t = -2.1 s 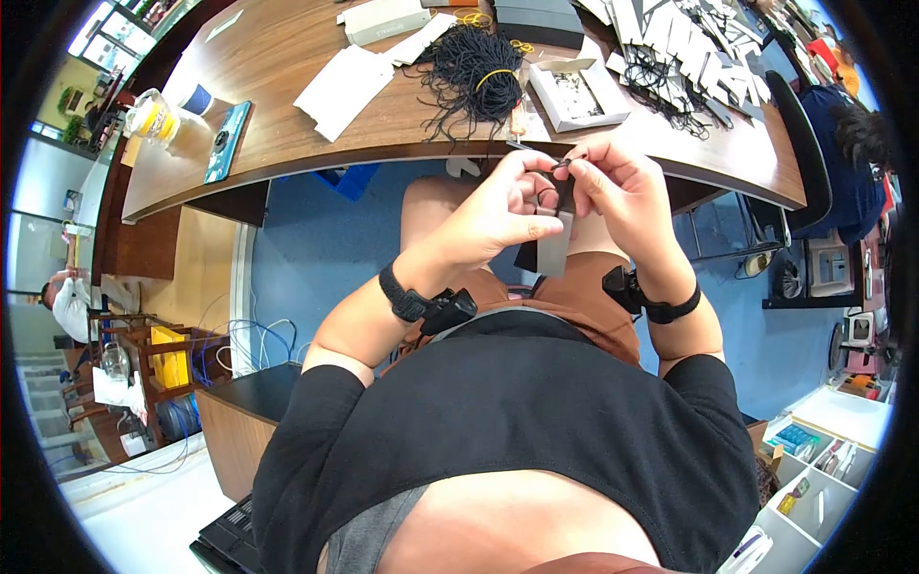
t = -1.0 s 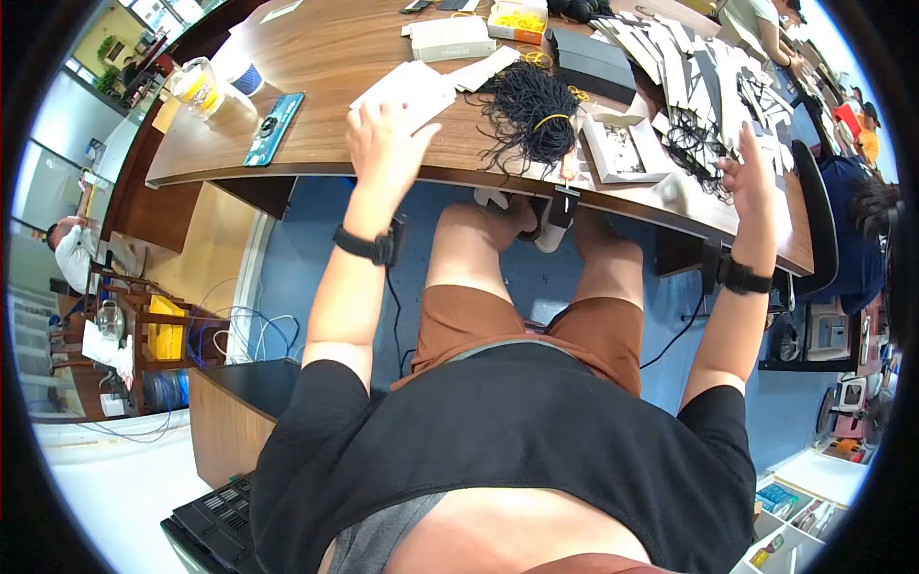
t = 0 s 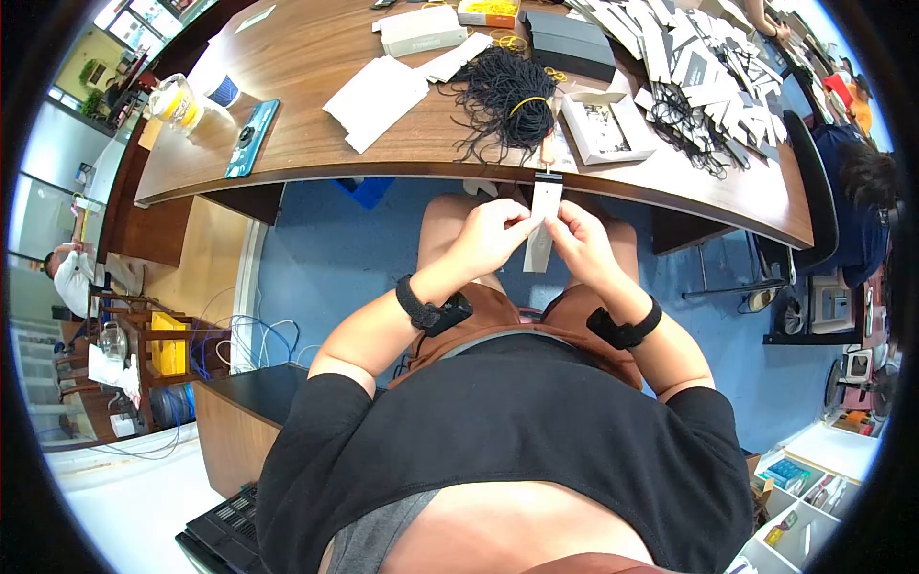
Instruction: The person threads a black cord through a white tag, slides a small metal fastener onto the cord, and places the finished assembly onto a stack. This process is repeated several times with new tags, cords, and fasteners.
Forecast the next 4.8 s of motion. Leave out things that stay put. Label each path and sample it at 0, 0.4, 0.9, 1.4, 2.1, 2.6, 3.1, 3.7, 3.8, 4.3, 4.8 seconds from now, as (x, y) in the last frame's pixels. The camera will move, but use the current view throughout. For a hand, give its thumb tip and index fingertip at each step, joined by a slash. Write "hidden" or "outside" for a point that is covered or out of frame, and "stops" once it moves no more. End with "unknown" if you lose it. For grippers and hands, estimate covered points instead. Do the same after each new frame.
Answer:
white paper tag: (543, 225) (546, 227) (540, 194) (540, 190) (548, 184) stops
black cord: hidden hidden hidden hidden (548, 204) (568, 219) (545, 247) (554, 198) (558, 198) (534, 183) (529, 174)
left hand: (536, 222)/(528, 224) (538, 222)/(530, 222) (528, 194)/(517, 194) (523, 192)/(525, 215) (556, 215)/(562, 237) (525, 197)/(533, 200) (549, 203)/(567, 215) (553, 203)/(563, 214) (549, 200)/(559, 209) (541, 194)/(546, 200) (535, 185)/(539, 189)
right hand: (546, 222)/(540, 217) (549, 221)/(544, 222) (547, 128)/(556, 120) (551, 120)/(553, 120) (568, 200)/(544, 207) (567, 215)/(547, 223) (543, 246)/(529, 253) (565, 200)/(561, 196) (569, 190)/(566, 193) (609, 133)/(611, 132) (597, 166)/(593, 165)

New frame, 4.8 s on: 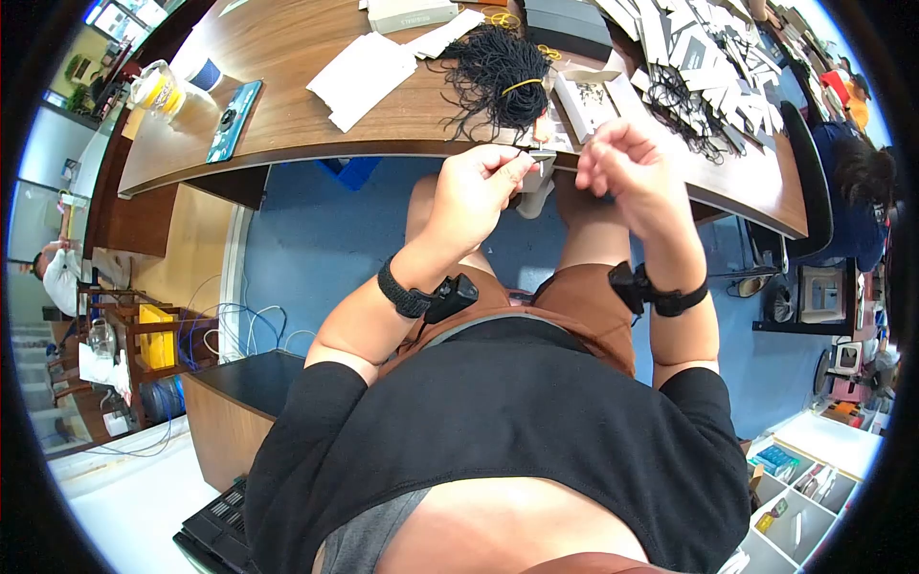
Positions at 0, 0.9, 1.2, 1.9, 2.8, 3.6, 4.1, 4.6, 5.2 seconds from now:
black cord: (523, 152) (543, 167) (550, 181) (549, 198) (558, 183) (552, 202) (557, 205) (546, 193) (553, 181)
small metal fastener: hidden hidden (553, 181) hidden hidden (558, 202) hidden hidden (556, 181)
left hand: (529, 164)/(533, 168) (544, 179)/(549, 184) (547, 190)/(546, 198) (547, 212)/(544, 228) (540, 182)/(533, 195) (551, 216)/(550, 211) (554, 209)/(555, 205) (553, 201)/(551, 194) (545, 186)/(552, 187)
right hand: (596, 146)/(591, 144) (559, 185)/(561, 167) (559, 185)/(553, 185) (565, 202)/(551, 188) (579, 190)/(578, 179) (564, 208)/(566, 200) (574, 200)/(570, 219) (557, 206)/(563, 195) (564, 196)/(567, 184)

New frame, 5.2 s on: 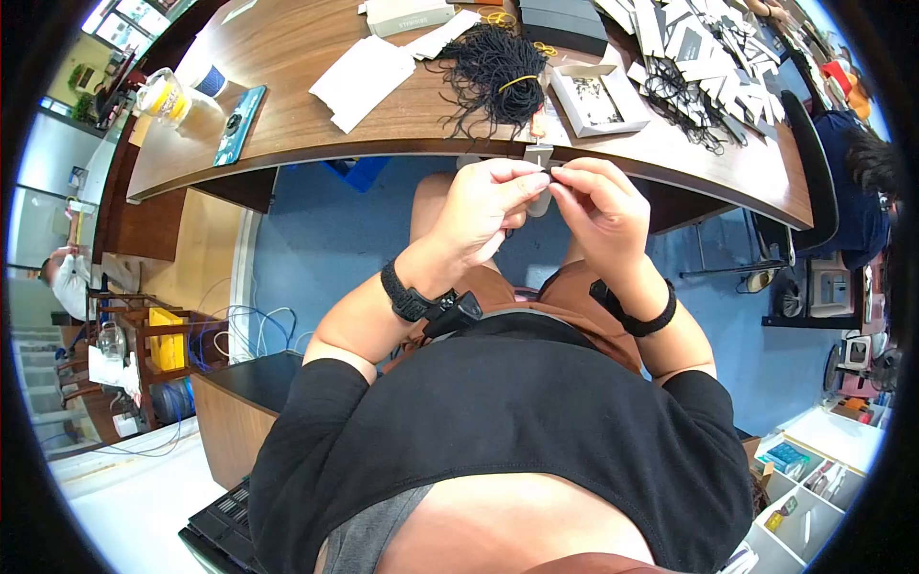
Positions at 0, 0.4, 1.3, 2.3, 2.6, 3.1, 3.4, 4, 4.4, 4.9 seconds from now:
black cord: (547, 172) (555, 184) (573, 185) (573, 188) (571, 186) (568, 180) (571, 173) (535, 169) (545, 184) hidden
small metal fastener: (550, 172) (556, 184) (570, 185) (576, 188) (577, 186) hidden hidden hidden hidden hidden
left hand: (540, 178)/(547, 179) (541, 187)/(544, 189) (562, 187)/(564, 187) (562, 184)/(564, 187) (564, 187)/(564, 189) (564, 186)/(567, 191) (519, 176)/(521, 177) (519, 174)/(521, 173) (534, 179)/(541, 176) (535, 187)/(539, 190)
right hand: (559, 187)/(561, 175) (563, 191)/(569, 184) (573, 203)/(576, 167) (582, 195)/(593, 187) (587, 187)/(590, 184) (569, 195)/(574, 175) (616, 178)/(616, 172) (556, 169)/(555, 175) (557, 177)/(556, 163) (552, 174)/(546, 157)

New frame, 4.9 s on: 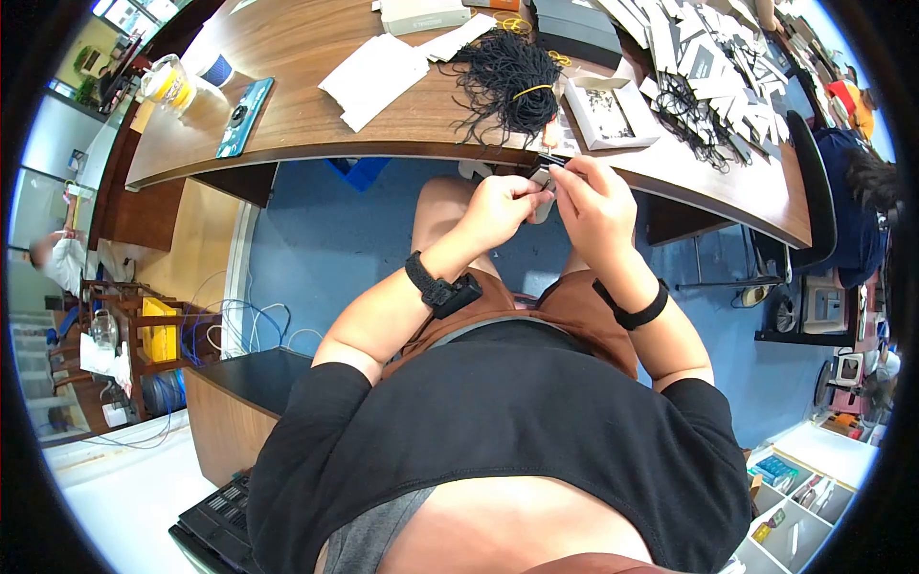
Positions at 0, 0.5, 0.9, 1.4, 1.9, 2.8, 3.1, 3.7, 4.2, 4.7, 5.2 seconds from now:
white paper tag: (541, 177) (540, 181) (530, 193) (527, 202) (545, 200) (549, 207) (538, 204) hidden hidden hidden hidden
white paper tag: hidden hidden hidden hidden hidden hidden hidden hidden (540, 179) (544, 206) (543, 173)
left hand: (545, 197)/(548, 201) (543, 198)/(547, 201) (532, 211)/(535, 214) (520, 211)/(520, 211) (524, 194)/(531, 205) (542, 220)/(557, 202) (528, 204)/(551, 169) (384, 88)/(360, 83) (518, 180)/(507, 171) (535, 201)/(530, 201) (529, 180)/(512, 187)
right hand: (563, 186)/(559, 169) (557, 188)/(557, 174) (551, 212)/(550, 207) (564, 184)/(560, 186) (548, 221)/(531, 179) (636, 161)/(621, 158) (611, 176)/(598, 183) (711, 93)/(718, 82) (550, 194)/(538, 189) (553, 206)/(549, 212) (542, 112)/(544, 102)

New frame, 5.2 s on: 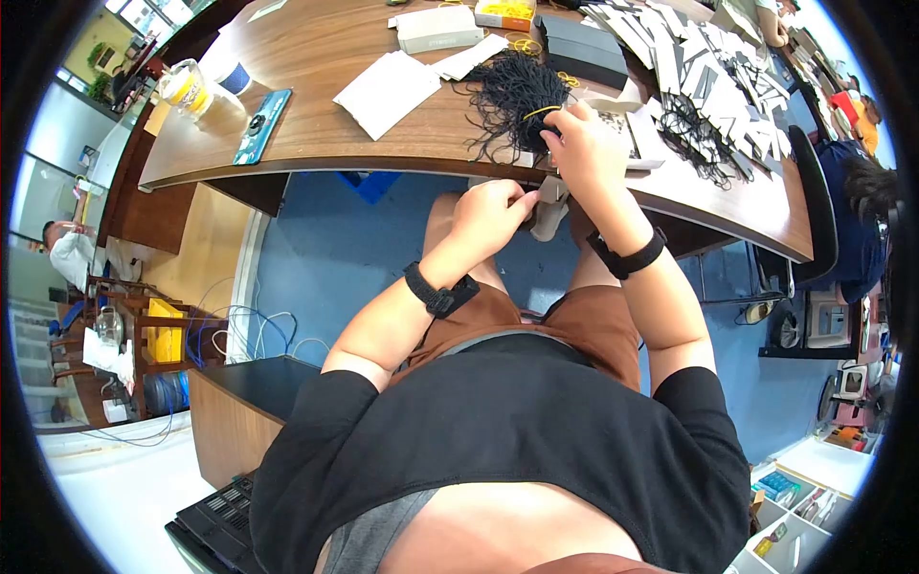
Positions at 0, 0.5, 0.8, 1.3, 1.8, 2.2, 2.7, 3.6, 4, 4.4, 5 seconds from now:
black cord: hidden (547, 194) (541, 229) (566, 213) (571, 212) (574, 215) (600, 209) (566, 196) (563, 183) (571, 204) (582, 206)
open white box of fasteners: (627, 139) (627, 139) (627, 139) (627, 139) (627, 139) (627, 139) (627, 139) (610, 130) stops
left hand: (538, 197)/(521, 204) (528, 165)/(554, 187) (540, 179)/(553, 194) (559, 227)/(564, 244) (561, 237)/(562, 251) (550, 208)/(553, 191) (580, 222)/(595, 213) (568, 208)/(568, 216) (554, 199)/(556, 202) (566, 213)/(568, 215) (570, 221)/(573, 219)
right hand: (551, 132)/(553, 123) (545, 228)/(549, 225) (559, 229)/(552, 226) (588, 190)/(562, 191) (589, 193)/(567, 191) (591, 195)/(572, 186) (596, 216)/(584, 214) (623, 126)/(622, 126) (665, 119)/(665, 105) (626, 197)/(611, 145) (613, 203)/(591, 156)

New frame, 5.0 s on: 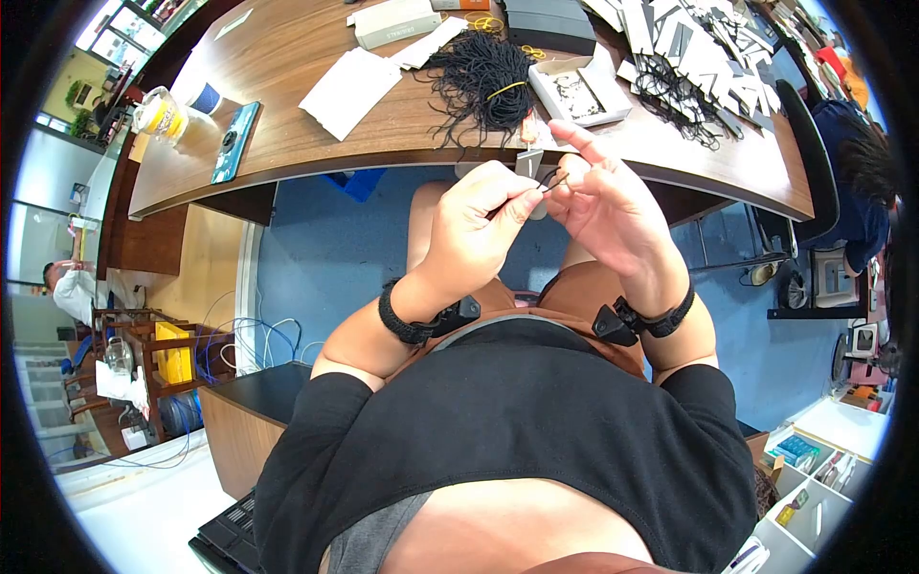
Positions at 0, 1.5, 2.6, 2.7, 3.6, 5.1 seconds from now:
black cord: (547, 182) (525, 209) (526, 199) (530, 196) (534, 169) (553, 189)
small metal fastener: (563, 174) (543, 200) hidden hidden (539, 170) (554, 189)
left hand: (535, 199)/(539, 197) (533, 217)/(539, 211) (534, 207)/(534, 197) (535, 206)/(535, 196) (525, 171)/(531, 177) (543, 189)/(545, 190)
right hand: (578, 175)/(553, 127) (553, 211)/(554, 199) (547, 201)/(544, 215) (549, 199)/(545, 214) (543, 175)/(550, 166) (560, 198)/(564, 183)

